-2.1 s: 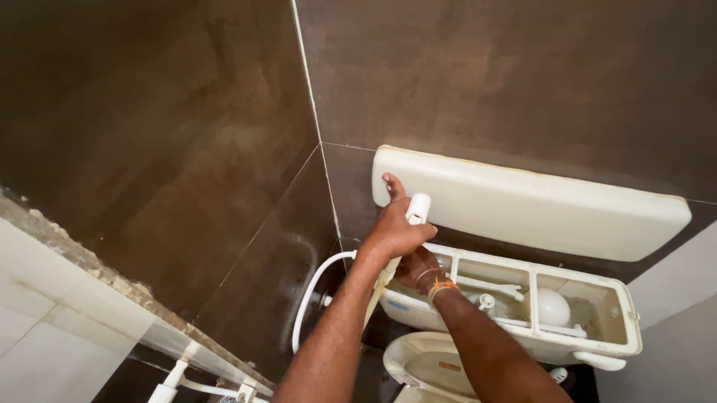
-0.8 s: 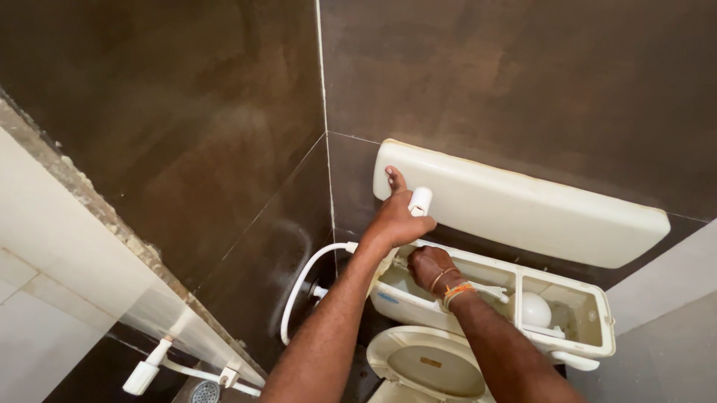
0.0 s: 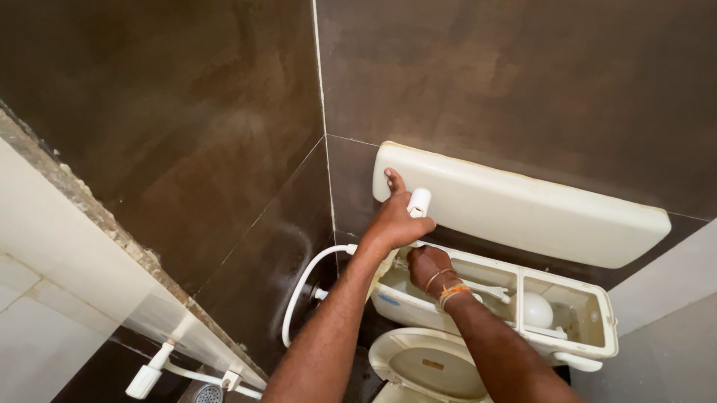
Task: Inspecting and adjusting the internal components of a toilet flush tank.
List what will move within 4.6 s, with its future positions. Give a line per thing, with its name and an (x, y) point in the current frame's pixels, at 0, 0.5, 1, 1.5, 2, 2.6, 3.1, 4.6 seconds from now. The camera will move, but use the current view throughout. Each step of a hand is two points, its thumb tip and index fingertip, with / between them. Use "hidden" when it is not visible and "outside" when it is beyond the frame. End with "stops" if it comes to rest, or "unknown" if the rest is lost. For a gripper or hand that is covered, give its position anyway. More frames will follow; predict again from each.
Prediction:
white toilet tank lid: (520, 205) (516, 206) (508, 205) (504, 204) (508, 204) (509, 203) (502, 203) (511, 208)
white handheld bidet sprayer: (418, 205) (416, 206) (413, 206) (411, 204) (413, 204) (413, 202) (414, 201) (393, 190)
left hand: (427, 221)/(413, 204) (427, 222)/(414, 203) (423, 222)/(417, 210) (422, 222)/(416, 218) (423, 221)/(417, 212) (425, 218)/(415, 197) (425, 217)/(417, 211) (411, 208)/(402, 196)
right hand: (413, 266)/(413, 266) (412, 265)/(411, 265) (410, 265)/(407, 265) (409, 266)/(407, 265) (411, 266)/(409, 264) (492, 247)/(502, 238) (589, 231)/(638, 236) (607, 236)/(630, 240)

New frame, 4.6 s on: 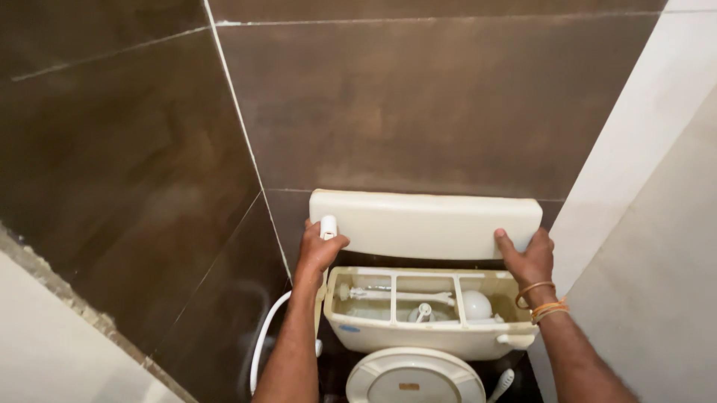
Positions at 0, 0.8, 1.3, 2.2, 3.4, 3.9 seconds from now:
white toilet tank lid: (425, 225) (430, 297) (429, 296) (428, 300) (404, 304) (386, 289)
white handheld bidet sprayer: (328, 228) (338, 284) (341, 288) (342, 302) (362, 339) (361, 339)
left hand: (345, 241)/(337, 233) (351, 298)/(348, 289) (354, 301)/(351, 295) (359, 313)/(349, 302) (369, 347)/(368, 327) (362, 356)/(356, 333)
right hand: (496, 232)/(516, 232) (503, 291)/(533, 304) (499, 292)/(530, 305) (495, 298)/(529, 302) (372, 329)/(368, 316) (321, 289)/(323, 283)

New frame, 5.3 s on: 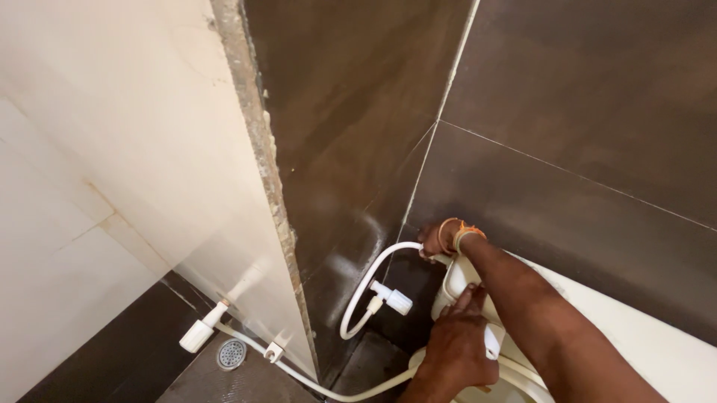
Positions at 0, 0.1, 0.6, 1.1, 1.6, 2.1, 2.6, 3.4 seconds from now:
white handheld bidet sprayer: (491, 343) (491, 343) (492, 343) (495, 343) (494, 347) (502, 351) (438, 302) (387, 322)
left hand: (484, 364)/(479, 316) (485, 365)/(479, 313) (487, 362)/(479, 314) (489, 361)/(482, 321) (491, 361)/(484, 329) (498, 363)/(491, 297) (445, 320)/(440, 287) (399, 338)/(397, 321)
right hand: (427, 259)/(429, 257) (429, 260)/(429, 259) (429, 258)/(425, 255) (428, 263)/(423, 249) (432, 257)/(431, 250) (426, 251)/(428, 243) (478, 351)/(475, 343) (406, 310)/(409, 302)

